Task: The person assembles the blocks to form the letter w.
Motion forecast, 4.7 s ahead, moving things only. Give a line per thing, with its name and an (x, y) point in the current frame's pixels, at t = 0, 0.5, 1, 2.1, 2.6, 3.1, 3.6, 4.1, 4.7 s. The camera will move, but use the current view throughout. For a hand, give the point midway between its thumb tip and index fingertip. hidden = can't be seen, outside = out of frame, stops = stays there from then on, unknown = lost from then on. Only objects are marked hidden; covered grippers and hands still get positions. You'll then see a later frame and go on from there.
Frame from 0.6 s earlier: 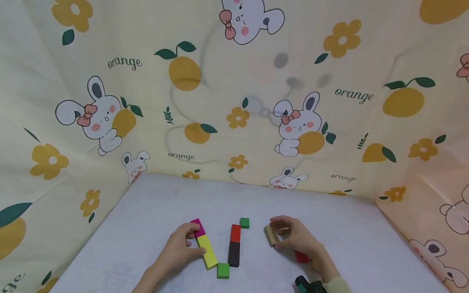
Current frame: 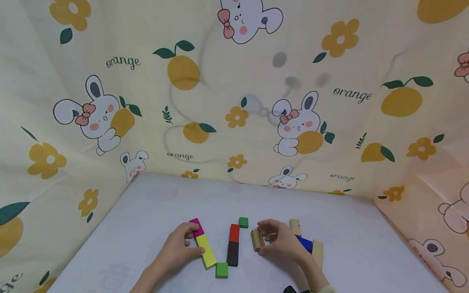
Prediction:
blue block: (306, 243) (306, 243) (306, 243) (306, 243) (306, 243) (306, 243) (306, 243) (301, 242) (291, 241)
right hand: (262, 236) (260, 235) (259, 233) (258, 232) (258, 232) (259, 232) (288, 224) (309, 237) (299, 239)

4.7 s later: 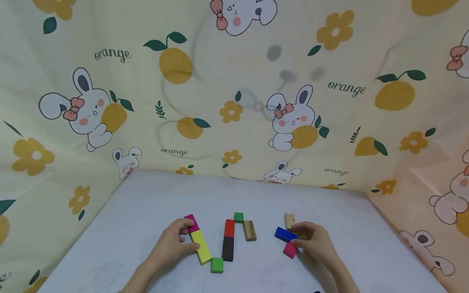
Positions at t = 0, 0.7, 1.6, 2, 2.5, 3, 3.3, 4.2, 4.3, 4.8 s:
blue block: (286, 235) (275, 238) (264, 253) (259, 254) (254, 251) stops
right hand: (294, 234) (282, 234) (269, 249) (264, 251) (262, 252) (261, 253) (265, 250) (292, 246) (291, 248) (291, 251)

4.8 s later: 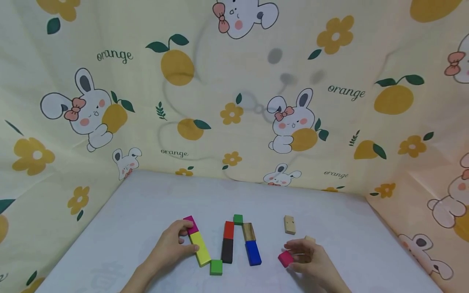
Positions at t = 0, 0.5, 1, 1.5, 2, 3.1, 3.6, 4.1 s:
pink-red square block: (286, 259) (285, 260) (284, 260) (280, 261) (269, 270) stops
right hand: (291, 254) (290, 255) (290, 257) (286, 257) (273, 264) stops

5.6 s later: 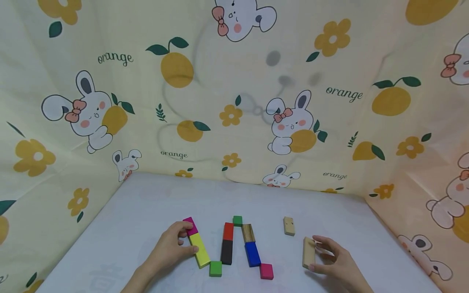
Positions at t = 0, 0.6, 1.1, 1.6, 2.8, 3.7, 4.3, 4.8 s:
long plain wooden block: (309, 253) (309, 253) (308, 252) (307, 253) (278, 252) stops
right hand: (314, 249) (313, 250) (313, 252) (311, 250) (285, 250) stops

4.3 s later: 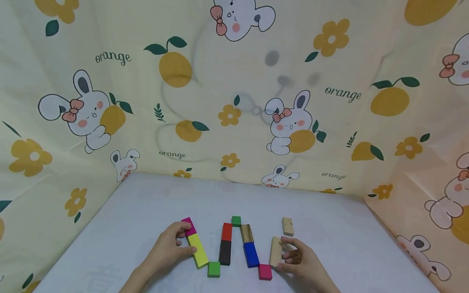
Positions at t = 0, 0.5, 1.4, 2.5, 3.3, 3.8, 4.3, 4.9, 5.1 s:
right hand: (283, 251) (283, 251) (286, 249) (301, 235) (295, 221) (293, 223) stops

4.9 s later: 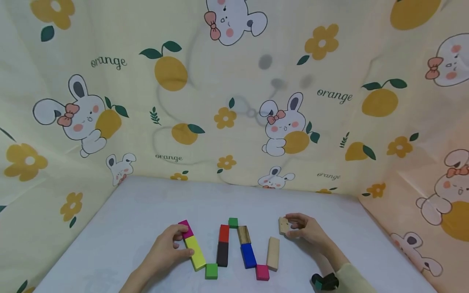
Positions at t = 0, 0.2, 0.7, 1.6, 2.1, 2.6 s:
short pale wooden block with dark spots: (284, 226) (281, 225) (278, 228) (275, 230) stops

